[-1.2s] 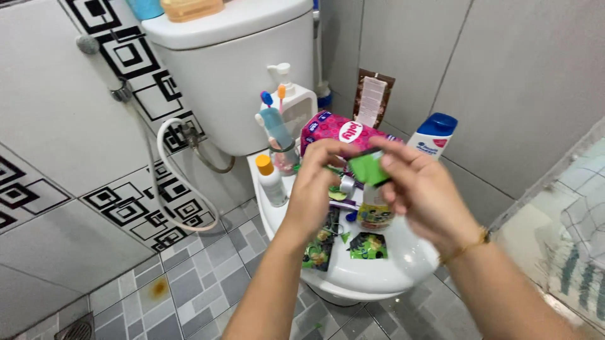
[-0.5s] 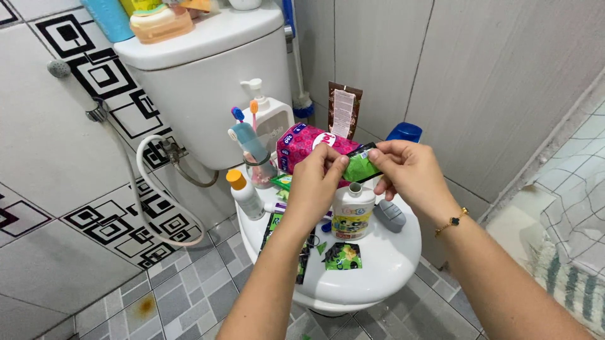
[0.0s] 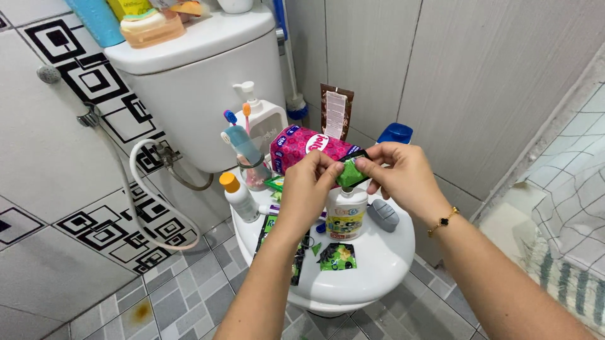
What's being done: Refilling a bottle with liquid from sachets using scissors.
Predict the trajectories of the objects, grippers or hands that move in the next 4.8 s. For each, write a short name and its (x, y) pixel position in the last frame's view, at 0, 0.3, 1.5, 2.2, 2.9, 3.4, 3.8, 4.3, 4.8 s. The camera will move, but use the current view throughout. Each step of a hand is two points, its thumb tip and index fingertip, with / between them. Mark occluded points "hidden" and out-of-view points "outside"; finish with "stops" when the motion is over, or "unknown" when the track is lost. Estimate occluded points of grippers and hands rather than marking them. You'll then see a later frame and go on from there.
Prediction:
right hand: (361, 161)/(359, 162) (359, 163)/(355, 161) (350, 170)/(349, 162) (362, 173)/(344, 161) (351, 172)/(351, 166) (350, 175)/(348, 166) (348, 178)/(355, 175) (352, 178)/(349, 170) (357, 173)/(344, 164)

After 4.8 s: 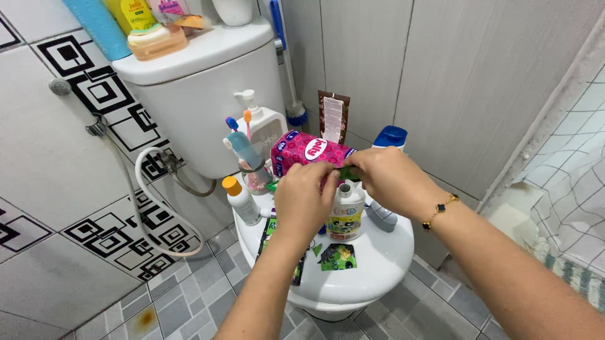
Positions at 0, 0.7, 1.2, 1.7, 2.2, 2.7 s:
green and black sachet: (349, 174) (358, 177) (364, 175) (364, 180) (386, 175) (352, 273)
left hand: (336, 172)/(333, 173) (341, 178)/(340, 174) (348, 185)/(342, 182) (358, 200)/(339, 167) (351, 219)/(325, 171) (340, 234)/(308, 174)
right hand: (358, 176)/(345, 166) (355, 182)/(353, 172) (358, 184)/(355, 177) (361, 188)/(357, 178) (392, 176)/(385, 176) (362, 276)/(359, 256)

